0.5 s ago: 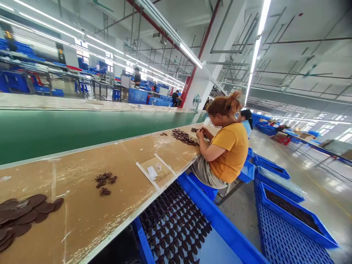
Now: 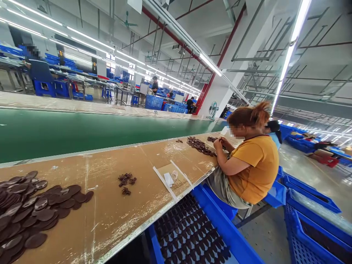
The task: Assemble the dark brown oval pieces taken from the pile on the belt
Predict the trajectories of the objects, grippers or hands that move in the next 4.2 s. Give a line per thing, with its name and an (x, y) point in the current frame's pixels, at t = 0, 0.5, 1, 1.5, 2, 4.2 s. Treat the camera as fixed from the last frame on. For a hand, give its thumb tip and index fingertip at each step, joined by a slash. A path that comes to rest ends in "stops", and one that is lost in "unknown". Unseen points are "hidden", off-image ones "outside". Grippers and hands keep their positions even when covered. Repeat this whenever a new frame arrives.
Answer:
dark brown toy insect body with legs: hidden (185, 177) (179, 173) (178, 174) (177, 172) hidden

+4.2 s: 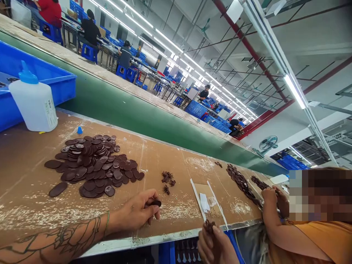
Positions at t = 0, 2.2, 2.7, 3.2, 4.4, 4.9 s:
dark brown oval piece: (155, 203) (157, 202) (157, 202) (156, 204) hidden (153, 197)
dark brown toy insect body with legs: hidden hidden hidden (181, 218) (157, 196) (157, 196)
left hand: (161, 210)/(158, 207) (162, 204)/(160, 210) (163, 205)/(161, 210) (164, 210)/(165, 205) (157, 199)/(154, 198) (155, 197)/(158, 199)

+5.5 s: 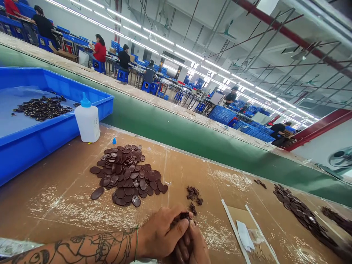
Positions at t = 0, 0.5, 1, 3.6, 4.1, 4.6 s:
dark brown toy insect body with legs: (186, 216) (188, 217) (187, 220) hidden hidden (192, 231)
left hand: (188, 222)/(191, 222) (187, 223)/(193, 219) (189, 225)/(193, 218) (192, 250)/(197, 222) (191, 244)/(195, 227) (188, 238)/(193, 227)

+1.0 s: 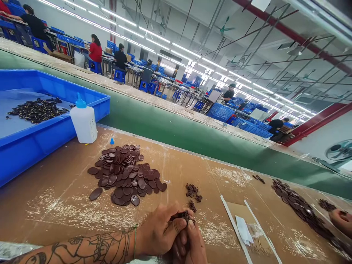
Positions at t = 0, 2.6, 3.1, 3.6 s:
dark brown toy insect body with legs: (186, 216) hidden hidden (191, 227)
left hand: (187, 221)/(192, 215) (190, 245)/(195, 218) (189, 240)/(193, 222) (187, 234)/(191, 223)

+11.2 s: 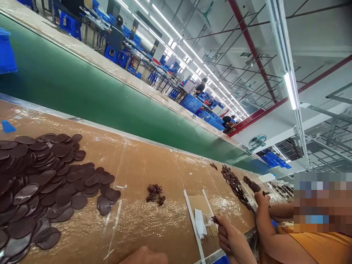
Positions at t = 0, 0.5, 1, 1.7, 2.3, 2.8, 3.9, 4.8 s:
dark brown oval piece: hidden hidden (162, 254) outside outside outside outside outside
dark brown toy insect body with legs: (215, 219) (214, 219) (220, 262) outside outside (211, 240) (206, 237) (207, 238)
right hand: (216, 213)/(220, 226) (215, 213)/(219, 224) outside outside outside (210, 241)/(210, 243) (206, 240)/(205, 238) (207, 241)/(206, 237)

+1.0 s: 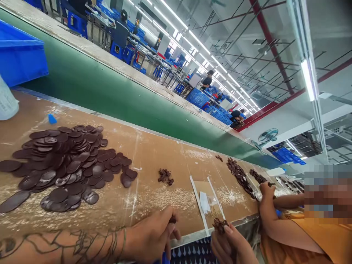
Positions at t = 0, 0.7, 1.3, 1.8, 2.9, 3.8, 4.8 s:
dark brown oval piece: (172, 219) (168, 240) (168, 232) (169, 234) stops
dark brown toy insect body with legs: (219, 225) (216, 260) (257, 230) (213, 216) (209, 215) (210, 215) hidden
left hand: (172, 226)/(176, 231) (167, 246)/(177, 245) (169, 239)/(172, 242) (169, 239)/(173, 245) (168, 239)/(173, 245) (167, 240)/(174, 248) (170, 241)/(172, 248)
right hand: (221, 228)/(222, 248) (221, 259)/outside (254, 227)/(264, 253) (212, 217)/(212, 220) (209, 216)/(208, 217) (210, 216)/(209, 216) unknown

